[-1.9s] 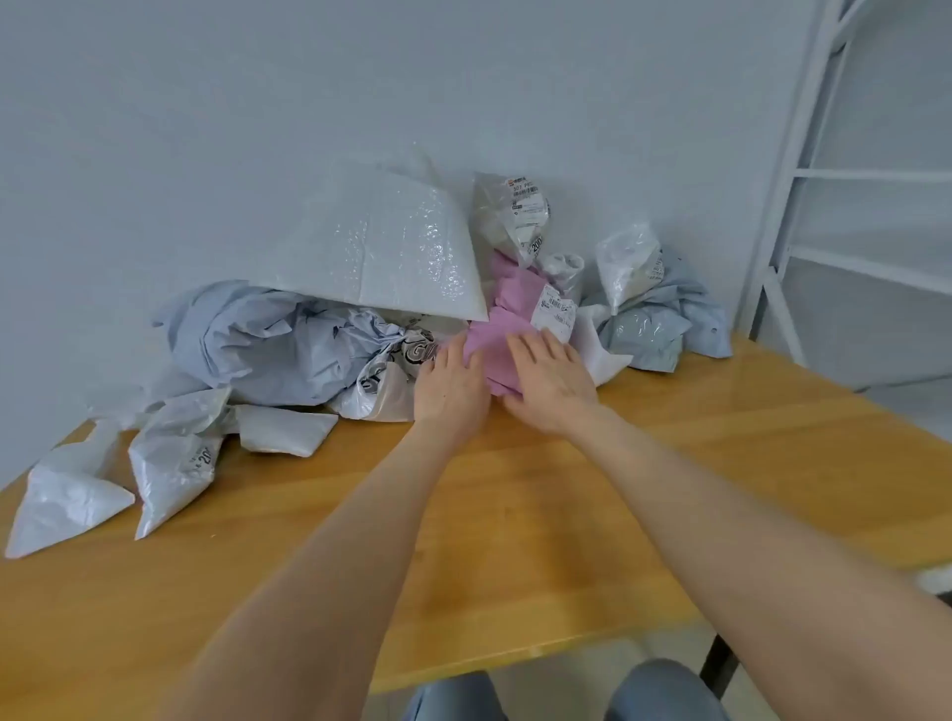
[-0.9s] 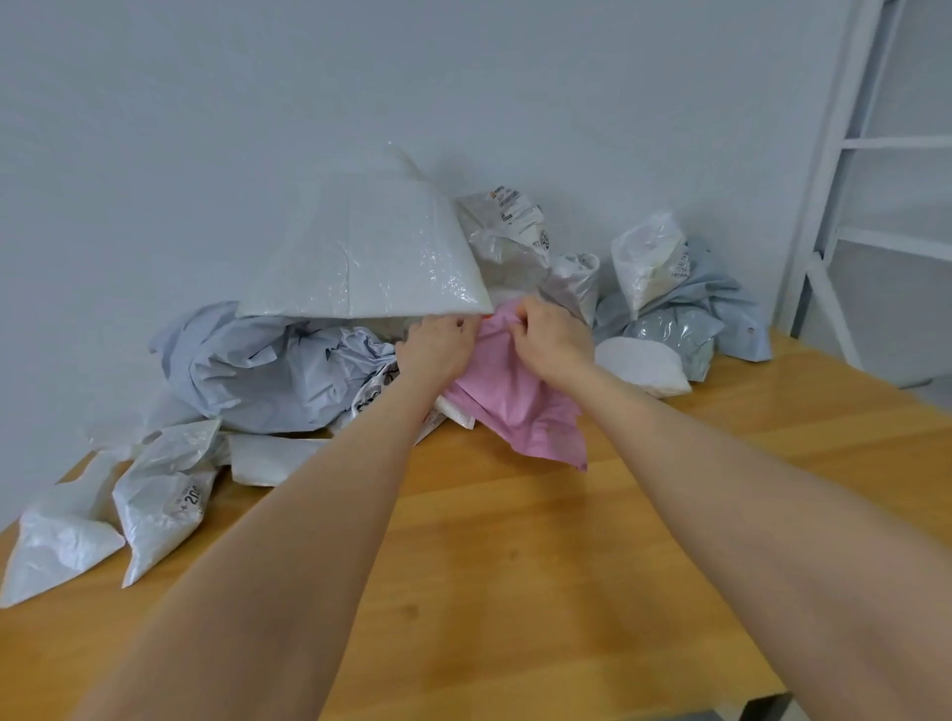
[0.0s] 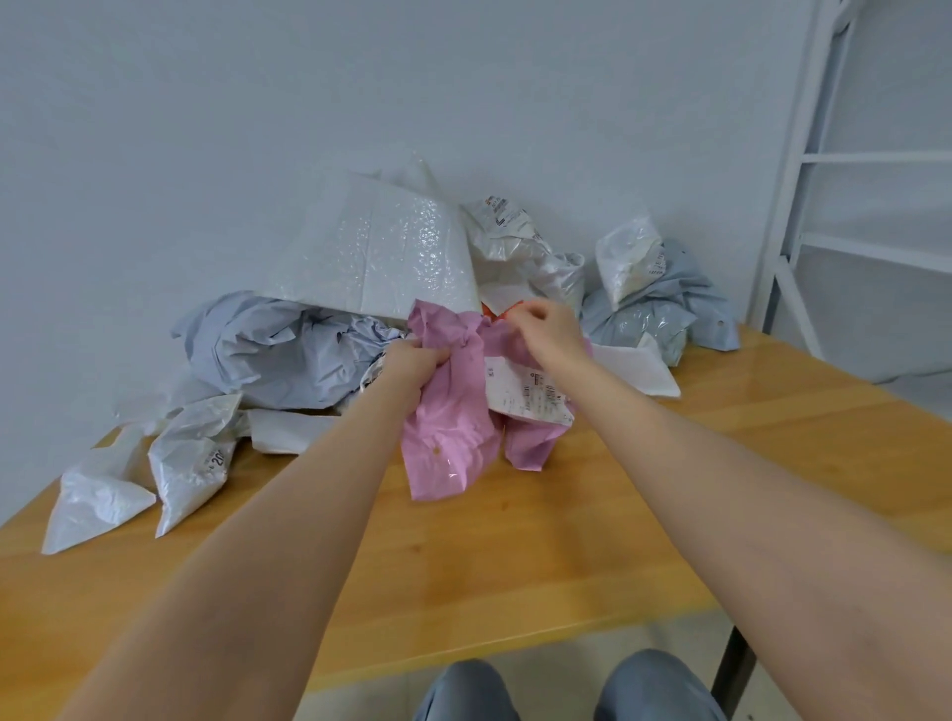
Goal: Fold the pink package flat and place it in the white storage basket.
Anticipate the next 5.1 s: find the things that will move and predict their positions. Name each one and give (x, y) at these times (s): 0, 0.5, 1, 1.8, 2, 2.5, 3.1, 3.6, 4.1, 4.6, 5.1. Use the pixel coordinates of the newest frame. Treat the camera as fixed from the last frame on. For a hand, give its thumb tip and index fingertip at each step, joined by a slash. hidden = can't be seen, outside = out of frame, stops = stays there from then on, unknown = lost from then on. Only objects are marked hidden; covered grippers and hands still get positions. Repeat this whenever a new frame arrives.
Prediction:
pink plastic mailer package: (476, 392) (477, 386) (482, 403) (468, 405) (472, 399) (503, 374) (497, 401) (493, 450) (499, 458) (512, 442) (519, 458)
left hand: (450, 354)/(443, 361) (421, 352)/(423, 358) (395, 363)/(398, 377) (358, 378)/(366, 386) (405, 356)/(403, 392) (430, 399)/(427, 396) (390, 381)/(379, 431) (420, 394)/(397, 424) (428, 411)/(423, 392) (419, 400)/(405, 374) (437, 448)/(431, 400)
right hand: (512, 318)/(506, 323) (554, 341)/(566, 359) (585, 344)/(579, 349) (530, 407)/(551, 418) (554, 382)/(558, 392) (609, 357)/(599, 364) (615, 364)/(630, 379) (606, 376)/(600, 381) (590, 387)/(589, 383) (623, 386)/(630, 381) (625, 403)/(633, 384)

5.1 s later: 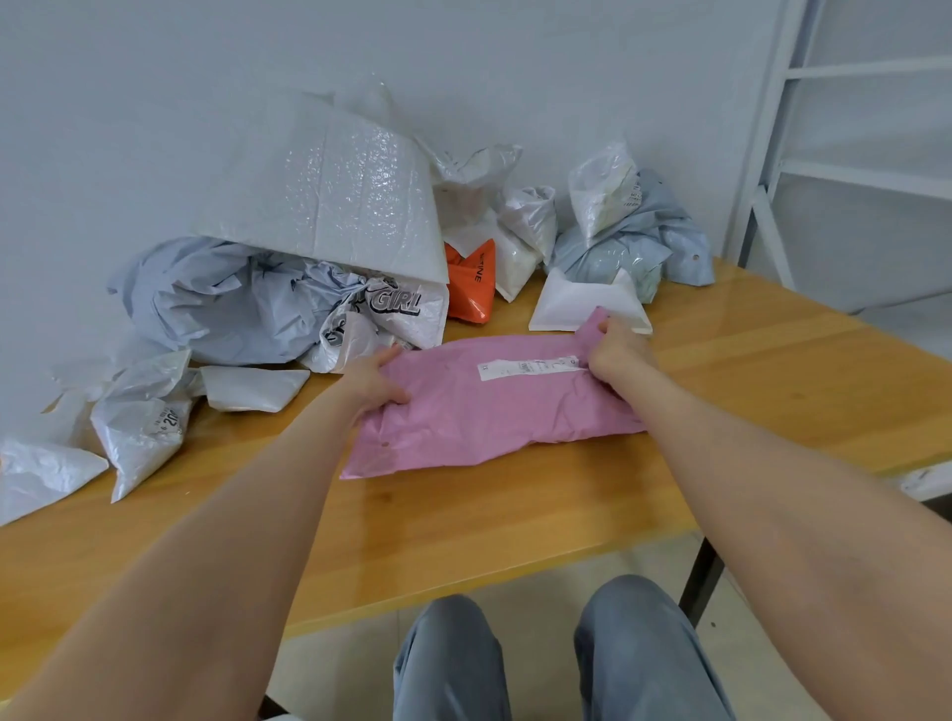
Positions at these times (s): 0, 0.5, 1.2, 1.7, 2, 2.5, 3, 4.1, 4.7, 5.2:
left hand: (405, 397)/(398, 348) (393, 348)/(386, 319) (457, 380)/(436, 355) (458, 383)/(436, 356) (458, 383)/(438, 358) (459, 384)/(438, 359) (458, 386)/(438, 360) (531, 362)/(526, 342) (457, 384)/(445, 362) (457, 414)/(452, 389)
right hand: (597, 341)/(606, 322) (539, 310)/(556, 275) (463, 380)/(472, 349) (461, 383)/(470, 352) (463, 384)/(471, 354) (468, 381)/(472, 355) (497, 368)/(511, 344) (541, 355)/(546, 339) (537, 355)/(544, 336) (475, 409)/(479, 381)

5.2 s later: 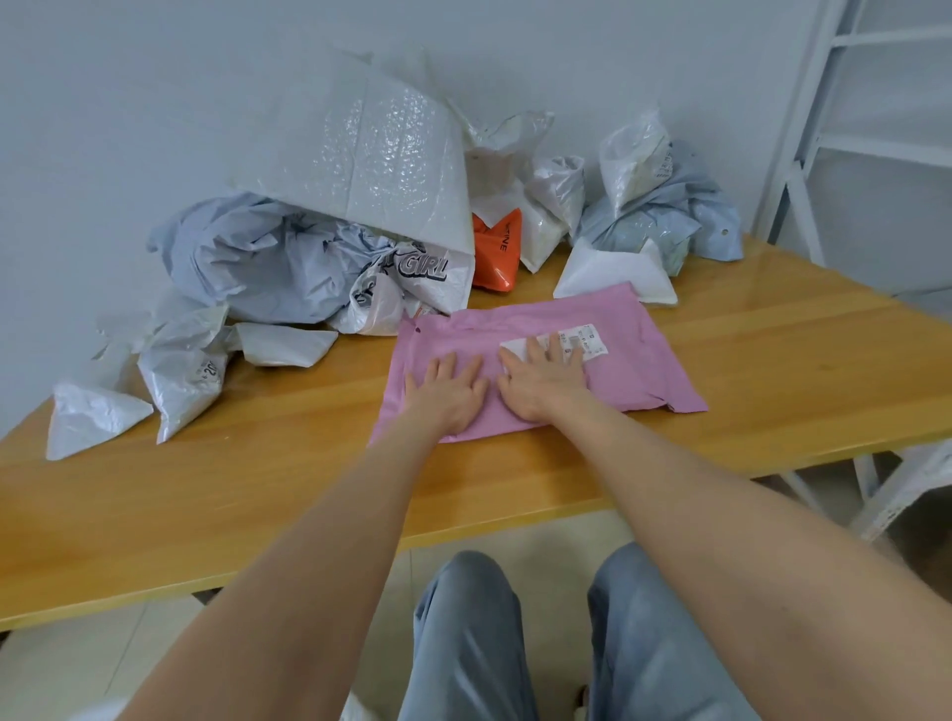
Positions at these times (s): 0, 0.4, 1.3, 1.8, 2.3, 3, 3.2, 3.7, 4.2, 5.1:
left hand: (482, 375)/(476, 352) (481, 375)/(475, 350) (555, 362)/(551, 339) (553, 363)/(553, 340) (524, 323)/(518, 297) (528, 330)/(522, 312) (513, 339)/(499, 318) (475, 345)/(461, 320) (446, 348)/(438, 329) (465, 377)/(458, 355)
right hand: (500, 370)/(504, 345) (500, 372)/(505, 343) (570, 353)/(580, 329) (561, 353)/(577, 337) (539, 318)/(545, 290) (539, 325)/(544, 308) (539, 324)/(544, 307) (495, 342)/(507, 320) (489, 336)/(503, 318) (496, 381)/(503, 357)

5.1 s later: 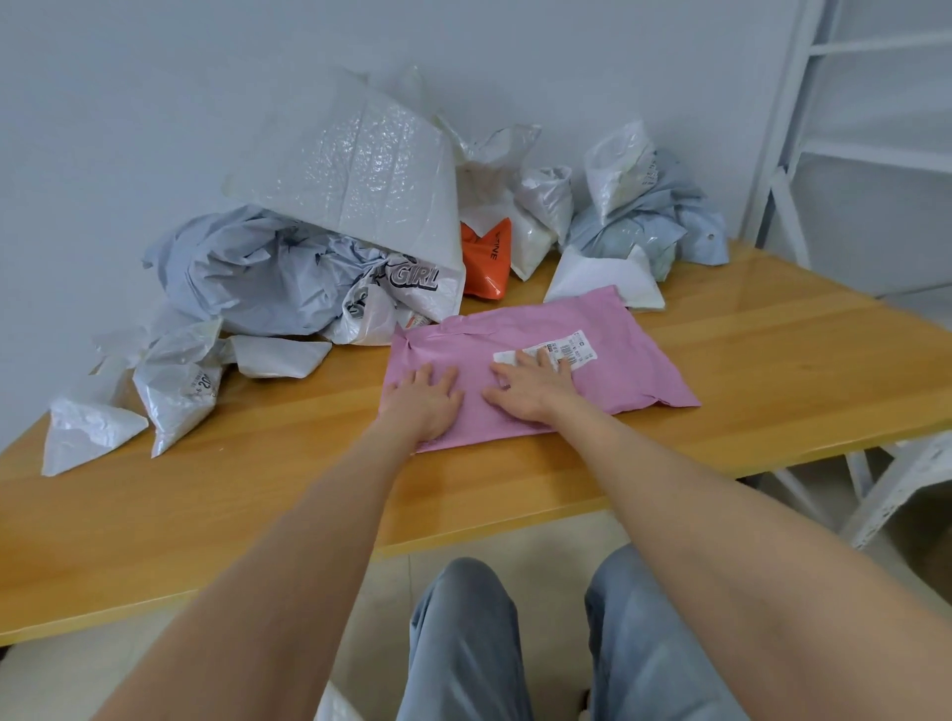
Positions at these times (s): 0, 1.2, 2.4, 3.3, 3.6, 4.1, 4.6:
pink plastic mailer package: (528, 369) (517, 377) (522, 380) (506, 396) (474, 409) (386, 414) (296, 430)
left hand: (456, 385)/(449, 363) (553, 364)/(554, 344) (494, 344)/(485, 324) (420, 372)/(388, 339) (399, 385)/(370, 366) (302, 391)/(260, 393) (144, 448)/(145, 463)
right hand: (486, 388)/(494, 364) (565, 353)/(576, 343) (539, 331)/(546, 313) (569, 349)/(610, 331) (538, 365)/(562, 348) (467, 359)/(479, 350) (365, 364)/(370, 356)

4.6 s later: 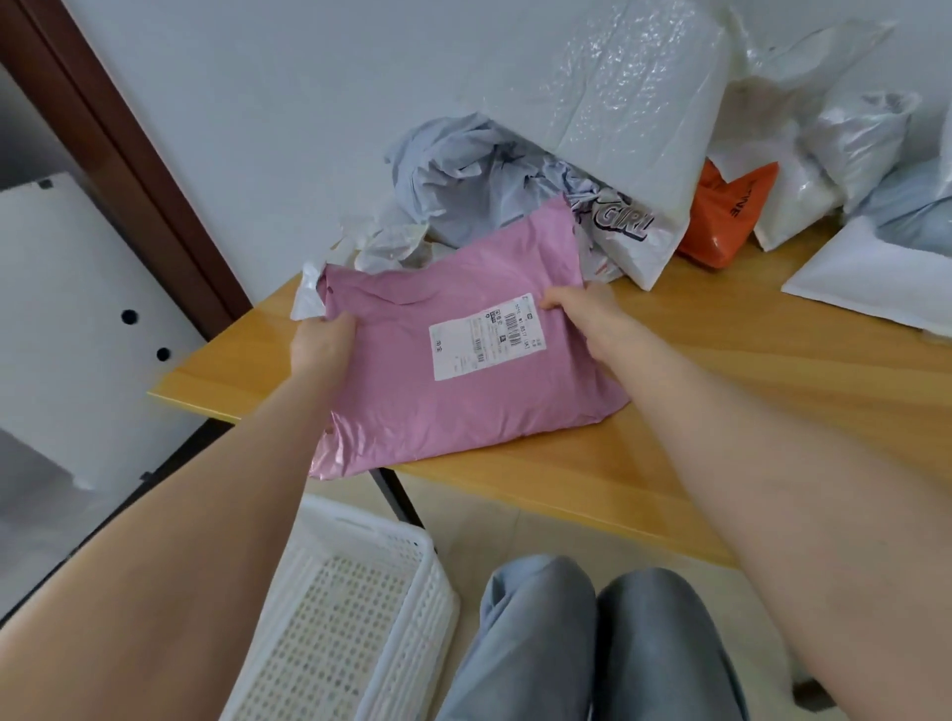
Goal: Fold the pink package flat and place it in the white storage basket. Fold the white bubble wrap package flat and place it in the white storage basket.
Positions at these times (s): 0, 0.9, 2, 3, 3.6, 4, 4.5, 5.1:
pink plastic mailer package: (458, 349) (180, 529) (286, 642) (320, 676) (332, 669) (327, 668) (345, 660) (345, 660)
left hand: (347, 325)/(345, 338) (36, 560)/(65, 561) outside outside outside (322, 714)/outside (312, 660)/(293, 659) (325, 566)/(322, 556)
right hand: (538, 308)/(546, 299) (247, 435)/(253, 424) (360, 557)/(365, 564) (376, 589)/(372, 594) (369, 615)/(373, 603) (359, 624)/(364, 594) (349, 609)/(345, 586) (341, 546)/(334, 536)

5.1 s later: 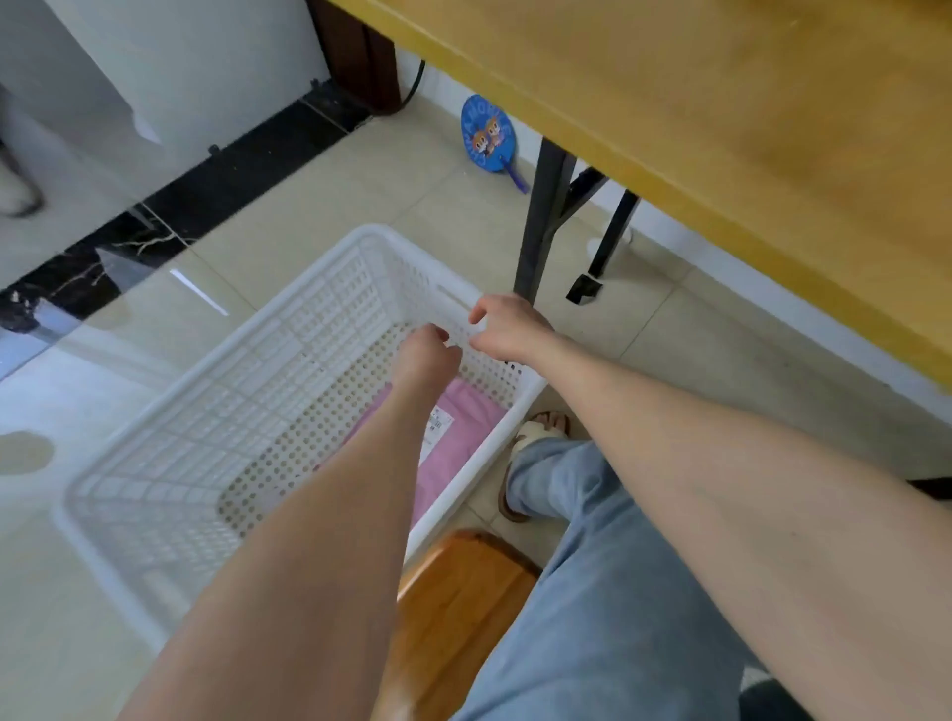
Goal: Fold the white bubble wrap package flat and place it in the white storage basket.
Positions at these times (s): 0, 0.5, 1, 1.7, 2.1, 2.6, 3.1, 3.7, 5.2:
left hand: (449, 345)/(441, 330) (434, 239)/(449, 242) outside outside outside unknown
right hand: (481, 333)/(469, 316) (510, 313)/(497, 289) outside outside outside unknown

